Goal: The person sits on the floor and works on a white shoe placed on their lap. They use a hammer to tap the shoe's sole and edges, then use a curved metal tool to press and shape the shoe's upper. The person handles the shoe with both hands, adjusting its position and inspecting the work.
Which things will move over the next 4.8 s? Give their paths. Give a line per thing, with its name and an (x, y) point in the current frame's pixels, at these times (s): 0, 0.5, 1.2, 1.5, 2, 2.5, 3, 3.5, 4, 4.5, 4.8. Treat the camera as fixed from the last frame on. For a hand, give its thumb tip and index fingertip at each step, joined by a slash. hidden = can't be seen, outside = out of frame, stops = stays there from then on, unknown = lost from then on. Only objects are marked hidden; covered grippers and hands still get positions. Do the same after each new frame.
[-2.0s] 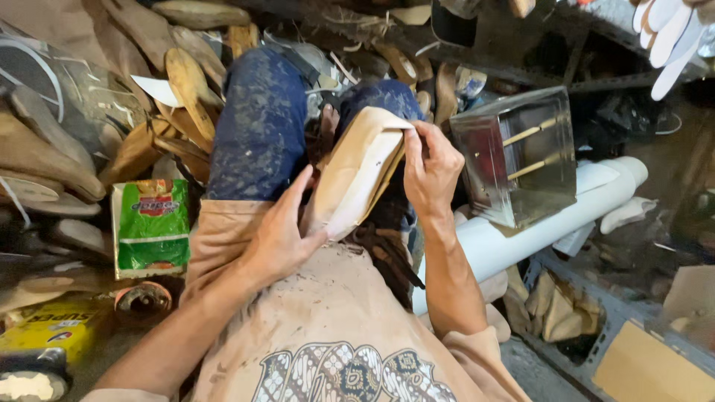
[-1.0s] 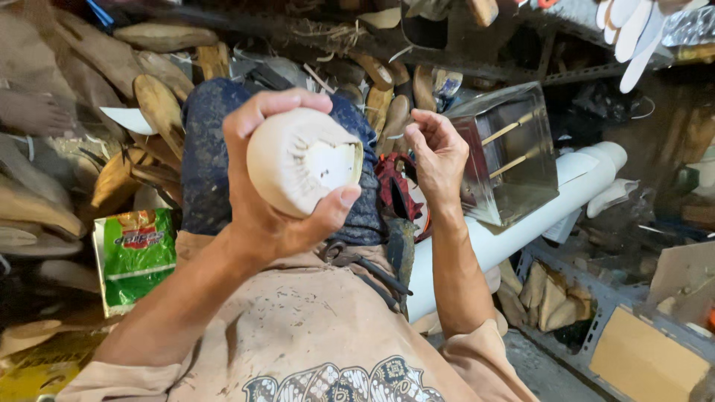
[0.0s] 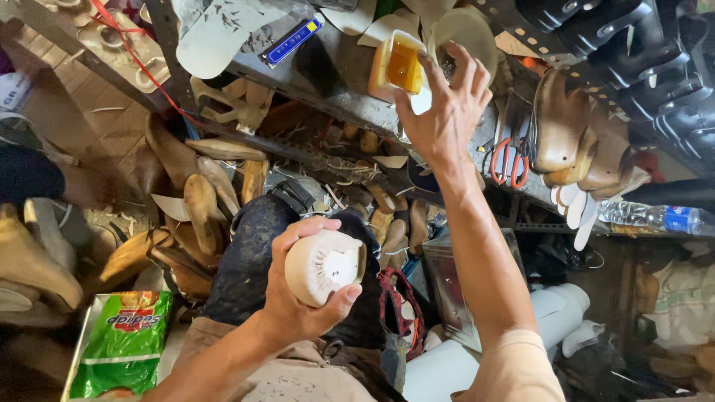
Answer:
cream shoe on wooden last, with loose heel edge: (324, 267) (322, 251) (361, 213) (380, 222) (389, 233) (380, 275) (363, 323) (342, 346) (341, 348) (352, 345) (336, 337)
left hand: (353, 289)/(314, 231) (347, 271)/(309, 212) (385, 173)/(364, 146) (408, 176)/(390, 167) (409, 218)/(394, 189) (399, 308)/(373, 237) (370, 389)/(336, 325) outside/(322, 373) outside/(313, 398) outside/(328, 389) outside/(302, 352)
right hand: (398, 93)/(421, 53) (410, 106)/(441, 50) (393, 257)/(390, 246) (393, 252)/(386, 238) (396, 284)/(386, 265) (399, 293)/(387, 272) (388, 317)/(379, 288) (383, 336)/(370, 309) (372, 350)/(365, 327) (385, 341)/(391, 311) (342, 390)/(347, 366)

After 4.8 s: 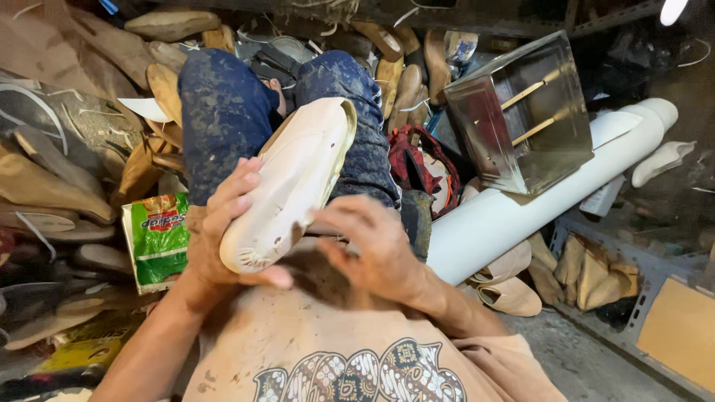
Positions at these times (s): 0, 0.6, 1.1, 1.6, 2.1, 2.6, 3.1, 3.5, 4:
cream shoe on wooden last, with loose heel edge: (293, 184) (299, 189) (301, 173) (301, 171) (300, 170) (298, 279) (327, 282) (301, 214) (291, 153)
dark metal lasting pliers: (365, 228) (365, 228) (365, 228) (365, 228) hidden hidden hidden (392, 211) (376, 213)
left hand: (287, 291)/(244, 203) (326, 146)/(316, 96) (316, 126)/(308, 90) (311, 122)/(301, 90) (314, 128)/(297, 92) (287, 348)/(287, 204) (314, 329)/(315, 251) (329, 256)/(242, 196) (311, 225)/(276, 95)
right hand: (320, 239)/(314, 212) (395, 211)/(424, 172) (280, 276)/(257, 249) (378, 206)/(379, 142) (311, 218)/(296, 203) (388, 212)/(394, 210) (375, 223)/(378, 200) (390, 216)/(382, 201) (382, 220)/(375, 233)

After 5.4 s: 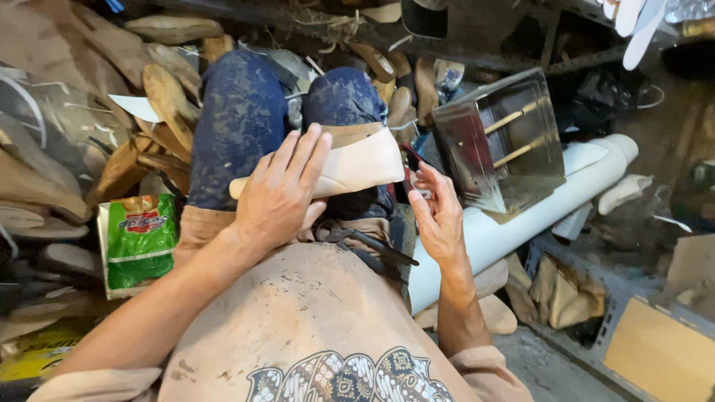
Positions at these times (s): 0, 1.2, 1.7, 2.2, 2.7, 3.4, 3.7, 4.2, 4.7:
cream shoe on wooden last, with loose heel edge: (341, 164) (325, 177) (300, 223) (296, 224) (239, 218) (241, 208) (247, 206) (250, 217) (257, 217)
left hand: (322, 196)/(330, 138) (353, 198)/(371, 137) (306, 268)/(228, 199) (294, 287)/(280, 212) (206, 255)/(205, 219) (208, 270)/(205, 231) (201, 264)/(202, 229) (239, 289)/(229, 254) (228, 255)/(222, 256)
right hand: (415, 193)/(422, 164) (438, 150)/(398, 120) (321, 247)/(341, 170) (334, 272)/(330, 183) (248, 244)/(246, 211) (232, 248)/(217, 224) (237, 261)/(228, 232) (243, 259)/(243, 244) (237, 248)/(239, 240)

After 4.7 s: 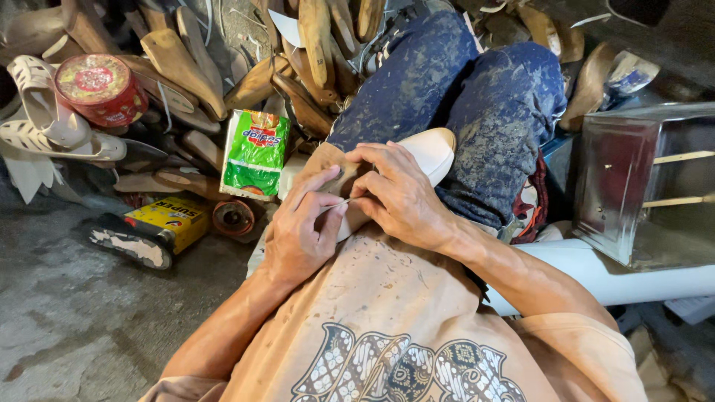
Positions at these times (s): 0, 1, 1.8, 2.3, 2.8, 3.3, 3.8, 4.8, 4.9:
cream shoe on wooden last, with loose heel edge: (380, 176) (497, 124) (486, 94) (451, 198) (481, 135) (497, 120) (488, 99) (472, 107) (480, 76)
dark metal lasting pliers: (500, 310) (500, 310) (500, 310) (486, 245) (532, 230) (511, 220) (505, 185) (487, 227) (495, 222)
left hand: (343, 203)/(338, 202) (483, 141)/(507, 76) (523, 81)/(518, 2) (441, 243)/(428, 162) (475, 178)/(510, 69) (485, 159)/(514, 54) (487, 150)/(509, 29) (467, 150)/(458, 34) (490, 149)/(495, 5)
right hand: (351, 198)/(356, 192) (509, 152)/(539, 119) (580, 50)/(575, 38) (474, 244)/(486, 238) (510, 239)/(488, 245) (486, 251)/(484, 204) (486, 198)/(477, 177) (480, 245)/(463, 232) (487, 241)/(473, 238)

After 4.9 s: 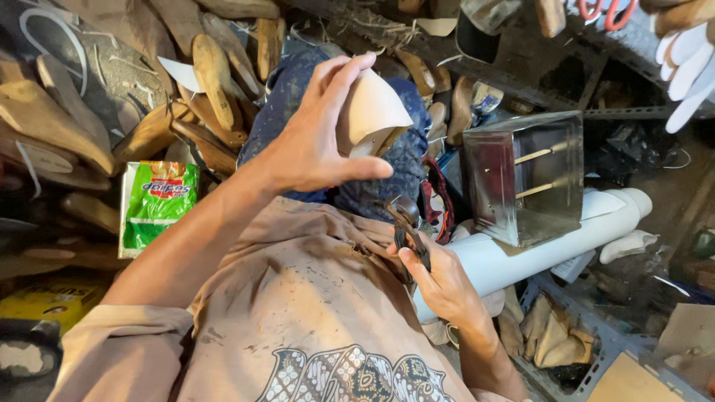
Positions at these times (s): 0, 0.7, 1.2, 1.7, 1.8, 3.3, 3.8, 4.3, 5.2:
cream shoe on wooden last, with loose heel edge: (369, 114) (367, 153) (363, 143) (361, 145) (363, 153) (345, 128) (334, 132) (344, 139) (344, 134)
dark metal lasting pliers: (407, 232) (395, 203) (390, 182) (381, 184) (379, 198) (391, 245) stops
cream shoe on wooden last, fully shaped: hidden hidden hidden hidden hidden hidden outside (559, 241) (448, 246)
left hand: (388, 172)/(369, 58) (388, 104)/(397, 90) (380, 97)/(386, 78) (380, 97)/(386, 78) (380, 109)/(386, 93) (418, 169)/(436, 117) (404, 171)/(426, 115) (401, 181)/(428, 131) (401, 184)/(426, 128)
right hand: (405, 250)/(393, 250) (392, 227)/(377, 208) (388, 199)/(380, 197) (379, 200)/(368, 200) (383, 215)/(376, 219) unknown

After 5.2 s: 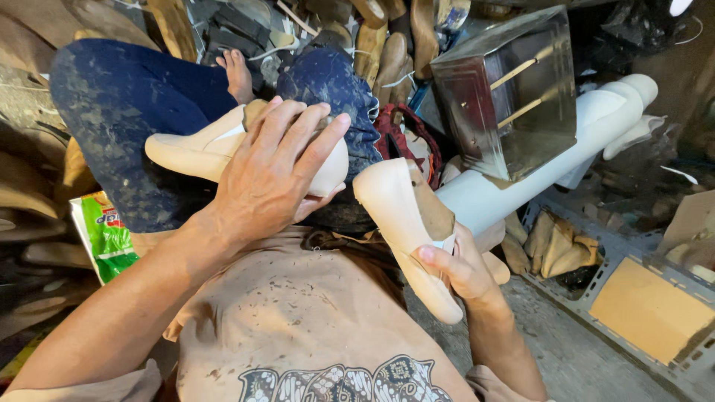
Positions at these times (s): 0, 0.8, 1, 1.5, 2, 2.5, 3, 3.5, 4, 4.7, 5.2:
cream shoe on wooden last, with loose heel edge: (246, 151) (237, 149) (236, 150) (235, 154) (235, 156) (242, 148) (246, 150) (230, 152) (235, 156) (284, 217) (293, 160)
cream shoe on wooden last, fully shaped: (411, 234) (404, 224) (405, 223) (439, 189) (468, 155) (428, 209) (430, 213) (459, 174) (465, 153) (589, 209) hidden
left hand: (338, 185)/(344, 118) (336, 191)/(338, 103) (333, 194)/(336, 103) (323, 166)/(320, 151) (313, 167)/(318, 166) (331, 164)/(325, 133) (335, 183)/(328, 130) (306, 152)/(318, 150) (314, 168)/(317, 165) (304, 181)/(273, 129) (302, 123)/(298, 86)
right hand: (423, 251)/(409, 212) (413, 239)/(392, 207) (413, 238)/(394, 204) (452, 207)/(432, 176) (466, 181)/(456, 164) (438, 215)/(420, 199) (442, 223)/(428, 202) (470, 193)/(461, 179) (463, 178)/(445, 157) (624, 261)/(609, 93) unknown

